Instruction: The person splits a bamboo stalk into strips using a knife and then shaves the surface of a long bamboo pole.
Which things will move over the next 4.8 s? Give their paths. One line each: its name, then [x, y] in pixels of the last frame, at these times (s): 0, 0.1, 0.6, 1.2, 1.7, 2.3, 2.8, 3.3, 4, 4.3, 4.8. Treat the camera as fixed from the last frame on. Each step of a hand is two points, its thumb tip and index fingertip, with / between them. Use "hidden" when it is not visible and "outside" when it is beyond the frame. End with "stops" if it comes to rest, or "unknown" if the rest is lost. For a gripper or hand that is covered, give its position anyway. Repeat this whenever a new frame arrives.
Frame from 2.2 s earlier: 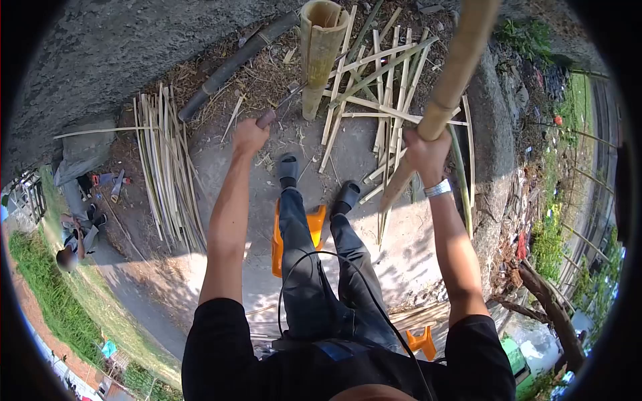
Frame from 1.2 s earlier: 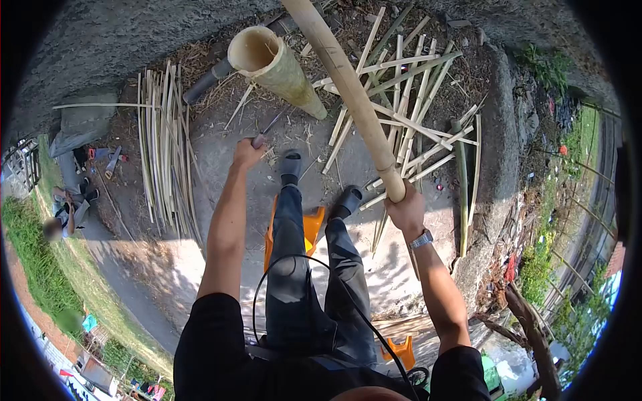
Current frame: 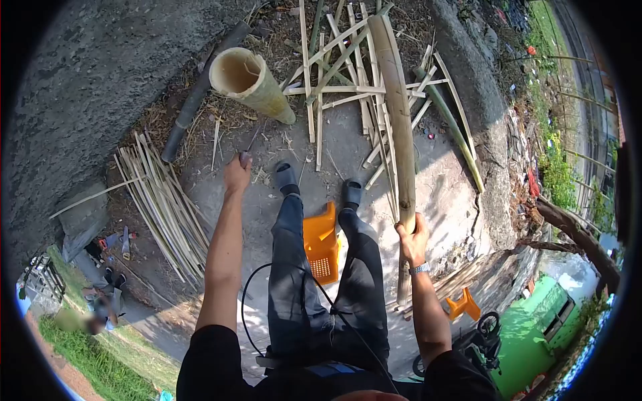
knife with brown handle: [252, 143] [258, 147] [271, 153] [258, 147] [261, 147] [260, 144] [260, 134] [255, 118] [265, 125] [262, 115] [263, 129]
tan bamboo club: [403, 160] [407, 156] [395, 170] [352, 179] [357, 182] [405, 162] [367, 153] [338, 142] [351, 132] [494, 116] [371, 117]
thick green-yellow bamboo stalk: [261, 92] [271, 102] [293, 94] [286, 89] [290, 91] [289, 88] [297, 84] [278, 86] [294, 90] [279, 88] [279, 100]
left hand: [250, 156]/[243, 154] [254, 160]/[247, 158] [272, 159]/[264, 161] [257, 156]/[249, 158] [259, 156]/[250, 156] [255, 153]/[248, 154] [245, 147]/[236, 147] [242, 134]/[232, 135] [256, 138]/[246, 141] [254, 133]/[246, 137] [250, 148]/[242, 149]
right hand: [399, 222]/[407, 217] [397, 223]/[406, 216] [398, 215]/[404, 200] [360, 221]/[365, 207] [368, 230]/[371, 211] [393, 188]/[398, 176] [369, 179]/[374, 173] [339, 164]/[346, 159] [351, 152]/[356, 150] [521, 92]/[521, 90] [366, 133]/[370, 131]

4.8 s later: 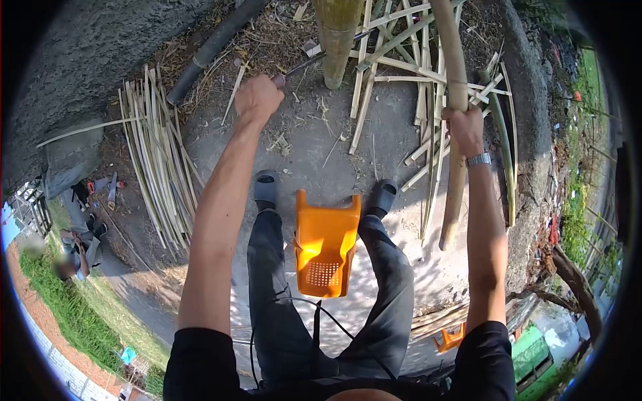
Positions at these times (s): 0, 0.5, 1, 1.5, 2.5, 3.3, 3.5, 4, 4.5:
knife with brown handle: [304, 66] [325, 38] [320, 51] [316, 68] [314, 72] [298, 54] [291, 53] [306, 67] hidden
tan bamboo club: [457, 90] [415, 70] outside [425, 128] [434, 187] [379, 176] [381, 173] [405, 176] hidden
thick green-yellow bamboo stalk: [338, 32] [350, 22] [355, 24] outside outside [333, 46] [328, 50] [347, 39] hidden
left hand: [279, 87]/[266, 88] [308, 54]/[296, 56] [305, 68]/[294, 70] [304, 81]/[290, 80] [284, 87]/[270, 83] [272, 76]/[257, 72] [266, 74]/[252, 71] [275, 84]/[263, 77] unknown
right hand: [448, 110]/[451, 110] [419, 98]/[424, 97] unknown

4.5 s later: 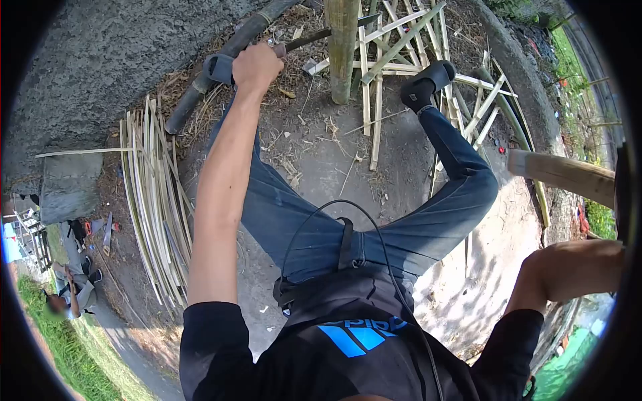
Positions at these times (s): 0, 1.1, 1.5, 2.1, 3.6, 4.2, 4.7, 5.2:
knife with brown handle: hidden [286, 26] [259, 13] [252, 20] [266, 2] [270, 4] [270, 21] [270, 17]
tan bamboo club: hidden [561, 75] [578, 87] [448, 55] hidden outside [390, 12] [368, 42]
thick green-yellow bamboo stalk: hidden [315, 23] [299, 5] outside outside [297, 2] [296, 3] [296, 15]

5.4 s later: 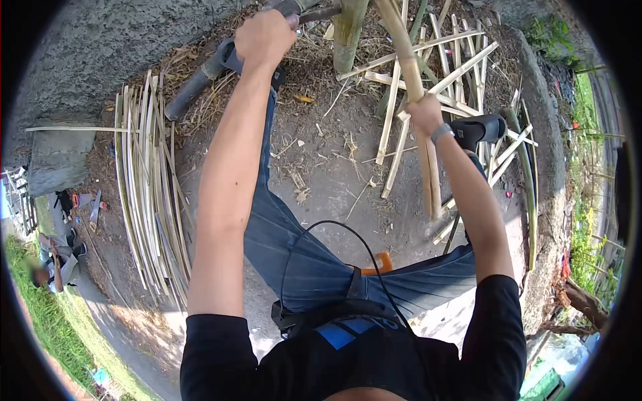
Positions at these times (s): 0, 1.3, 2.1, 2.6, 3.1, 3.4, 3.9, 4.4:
knife with brown handle: [317, 15] [318, 11] [333, 14] [341, 18] [340, 31] [339, 39] [335, 27] [333, 29]
tan bamboo club: [412, 80] hidden [492, 26] [463, 46] [526, 69] [580, 104] [557, 143] [405, 89]
thick green-yellow bamboo stalk: [349, 28] outside [372, 2] [382, 3] outside outside [377, 1] outside
left hand: [296, 21]/[275, 26] [287, 34]/[269, 30] [297, 35]/[287, 29] [300, 34]/[290, 29] unknown

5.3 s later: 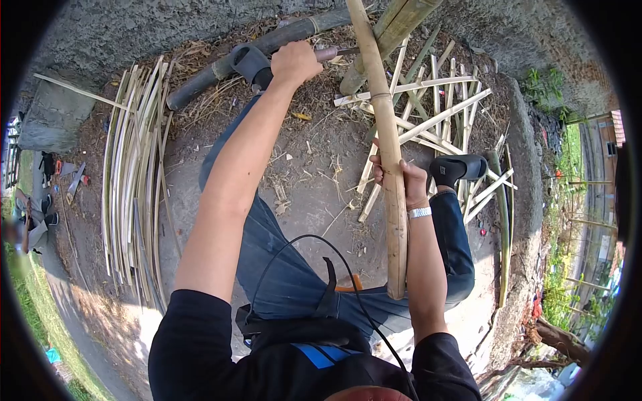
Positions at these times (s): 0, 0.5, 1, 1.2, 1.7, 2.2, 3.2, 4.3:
knife with brown handle: [344, 52] [345, 50] [344, 52] [344, 53] [344, 53] [344, 52] [355, 65] [343, 50]
tan bamboo club: [384, 115] [383, 112] [382, 98] [382, 99] [379, 86] [519, 28] [469, 57] [413, 75]
thick green-yellow bamboo stalk: [396, 25] [414, 4] [407, 14] [398, 26] [404, 20] [411, 11] [436, 36] [385, 24]
left hand: [313, 64]/[303, 55] [314, 64]/[304, 55] [313, 67]/[303, 59] [312, 69]/[302, 61] [315, 71]/[302, 60] [309, 66]/[300, 56] [323, 76]/[314, 70] [303, 57]/[292, 53]
right hand: [400, 158]/[377, 152] [387, 183]/[385, 158] [381, 164]/[384, 145] [382, 180]/[380, 169] [378, 166]/[381, 161] [464, 80]/[471, 75] [445, 135]/[451, 125] [395, 148]/[399, 142]

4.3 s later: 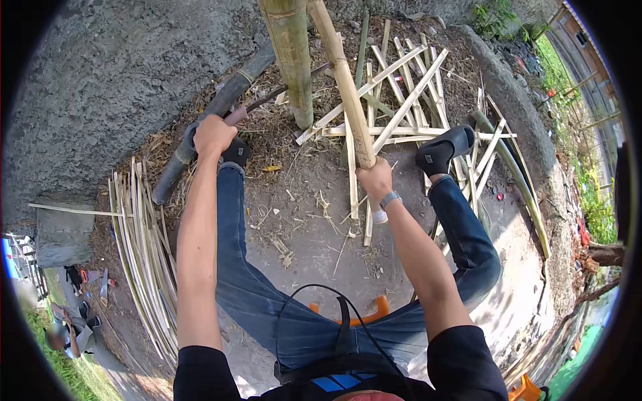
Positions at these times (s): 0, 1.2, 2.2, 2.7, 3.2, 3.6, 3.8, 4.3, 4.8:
knife with brown handle: [265, 99] [265, 106] [262, 95] [257, 99] [258, 87] [268, 100] [266, 94] [274, 100] [274, 100]
tan bamboo club: [346, 85] outside hidden [300, 114] [310, 113] [319, 113] [309, 93] [508, 89] [445, 150]
thick green-yellow bamboo stalk: [291, 50] [296, 45] [290, 54] [287, 63] [281, 80] [296, 58] [293, 30] [298, 67] [298, 68]
left hand: [230, 127]/[222, 126] [237, 133]/[226, 131] [235, 116]/[223, 116] [240, 114]/[229, 115] [237, 105]/[227, 107] [250, 122]/[238, 122] [245, 118]/[236, 116] [252, 131]/[243, 130] [251, 131]/[240, 131]
right hand: [360, 170]/[364, 160] [389, 113]/[399, 75] outside [336, 185]/[339, 175] outside [362, 203]/[365, 197] [367, 191]/[372, 180] [451, 171]/[460, 162] [405, 215]/[408, 207]

